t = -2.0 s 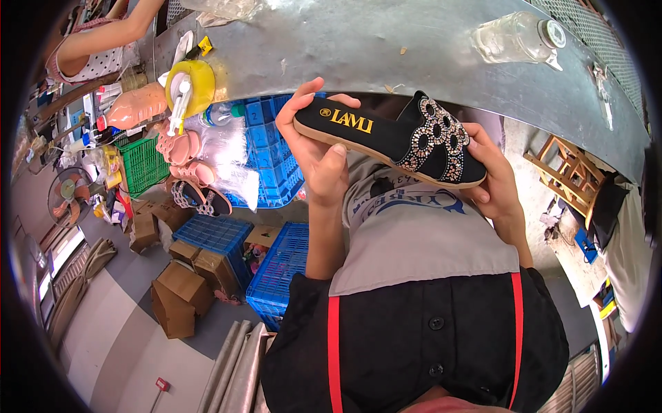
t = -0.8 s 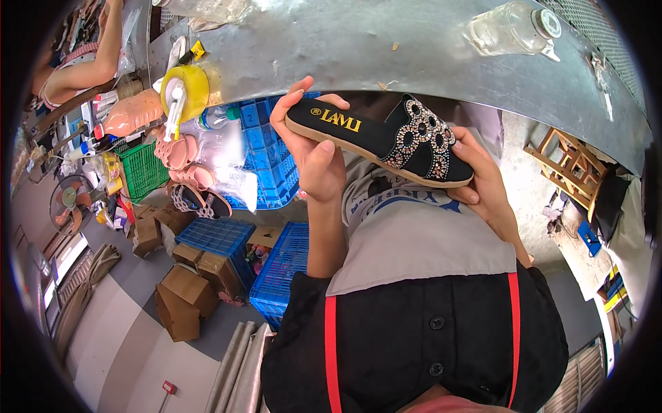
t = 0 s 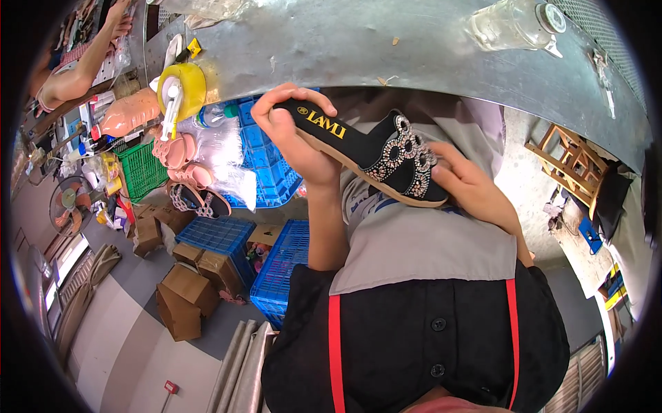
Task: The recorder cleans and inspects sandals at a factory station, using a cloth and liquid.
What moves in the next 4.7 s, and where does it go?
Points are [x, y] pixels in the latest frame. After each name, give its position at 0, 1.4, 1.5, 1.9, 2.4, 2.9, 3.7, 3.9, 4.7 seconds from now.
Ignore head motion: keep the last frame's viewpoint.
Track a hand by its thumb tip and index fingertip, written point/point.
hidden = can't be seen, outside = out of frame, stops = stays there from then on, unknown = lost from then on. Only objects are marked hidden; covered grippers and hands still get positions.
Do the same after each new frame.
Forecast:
black rhinestone sandal: [364, 153] [419, 156] [419, 156] [407, 150] [332, 60] hidden outside outside hidden
left hand: [282, 112]/[284, 91] [386, 65]/[407, 71] [382, 64]/[405, 71] [404, 73]/[391, 63] outside unknown
right hand: [435, 162]/[424, 149] [437, 156]/[428, 147] [436, 156]/[432, 147] [447, 153]/[473, 161] [494, 114]/[490, 110] [516, 80]/[514, 75] [545, 64]/[538, 63] outside/[539, 3] unknown

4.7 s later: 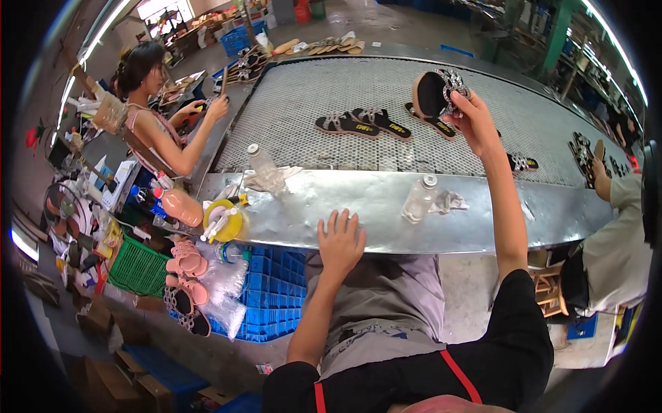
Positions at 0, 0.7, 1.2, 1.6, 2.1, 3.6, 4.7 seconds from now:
black rhinestone sandal: [439, 95] [338, 286] [348, 296] [357, 288] [334, 272] [331, 279] [423, 102]
left hand: [362, 233]/[356, 218] [367, 323]/[350, 284] [372, 344]/[361, 304] [356, 341]/[347, 310] [333, 311]/[326, 275] [331, 284]/[333, 271] [346, 229]/[335, 214]
right hand: [449, 98]/[449, 98] [353, 319]/[348, 263] [350, 317]/[359, 272] [359, 289]/[365, 263] [370, 313]/[357, 281] [376, 291]/[366, 286] [440, 122]/[432, 125]

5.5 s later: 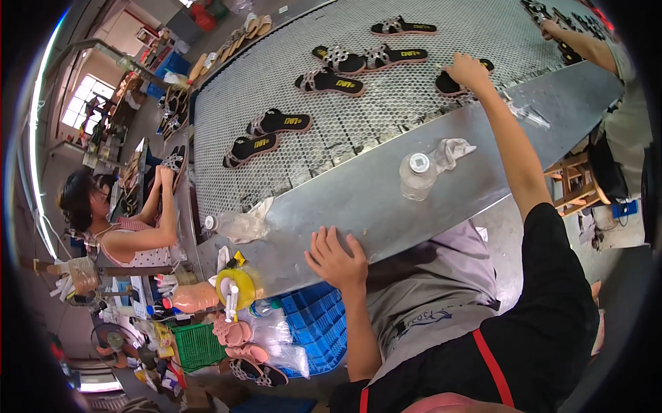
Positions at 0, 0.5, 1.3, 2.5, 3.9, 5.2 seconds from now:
black rhinestone sandal: [462, 78] [518, 61] [418, 346] [440, 295] [393, 277] [400, 73]
left hand: [350, 238]/[332, 230] [374, 262]/[356, 243] [361, 316]/[351, 297] [445, 316]/[437, 308] [330, 200]/[335, 190] [331, 231]/[311, 223]
right hand: [449, 70]/[459, 62] [514, 67]/[540, 40] [449, 337]/[436, 310] [433, 263]/[425, 261] [397, 257]/[394, 265] [435, 42]/[439, 37]

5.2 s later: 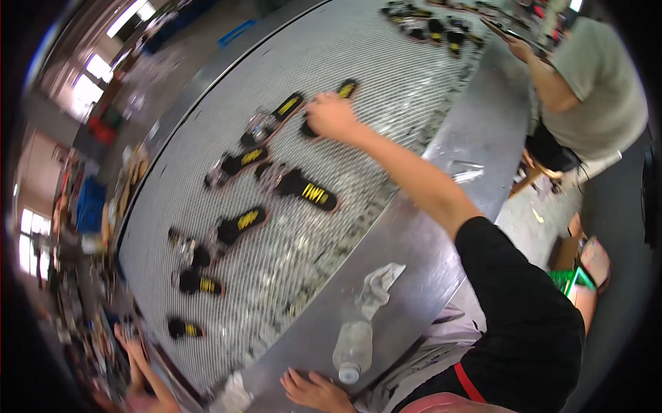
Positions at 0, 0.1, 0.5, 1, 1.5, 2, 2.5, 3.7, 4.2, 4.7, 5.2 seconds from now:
black rhinestone sandal: [330, 107] [330, 107] [334, 120] [493, 324] [412, 375] [417, 385] [414, 389] [387, 412] [381, 412] [394, 383] [400, 410]
left hand: [312, 372]/[290, 371] [310, 375]/[288, 376] [307, 375]/[287, 375] [322, 386]/[309, 380] [412, 403]/[424, 364] [416, 398]/[429, 373] [415, 398]/[433, 377] [358, 404]/[377, 380] [375, 403]/[360, 394] outside [386, 412]/[370, 397]
right hand: [314, 119]/[316, 109] [295, 120]/[296, 104] [306, 126]/[307, 111] [412, 164]/[410, 125] [431, 405]/[421, 409] [406, 363]/[398, 359] [400, 365]/[396, 360] [411, 353]/[405, 344] [435, 374]/[419, 365] [421, 357]/[402, 358] [424, 382]/[420, 374]

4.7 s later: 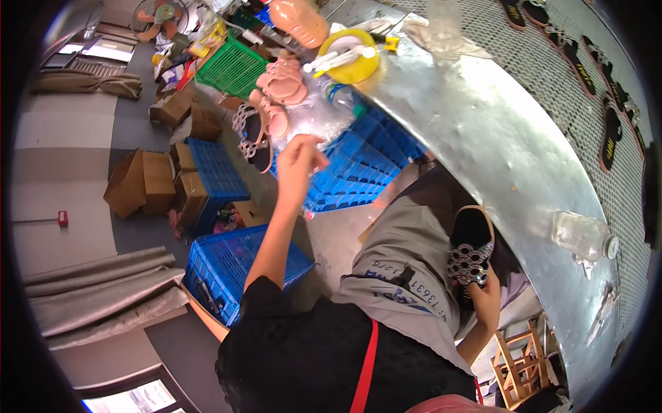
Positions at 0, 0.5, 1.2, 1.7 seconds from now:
black rhinestone sandal: [471, 258] [455, 275] [555, 336] [641, 182]
left hand: [317, 140]/[327, 143] [436, 249]/[462, 228] [446, 239]/[455, 244] [450, 248]/[459, 244]
right hand: [468, 284]/[469, 260] [454, 293]/[457, 285] [559, 358]/[559, 347] [631, 215]/[627, 208]

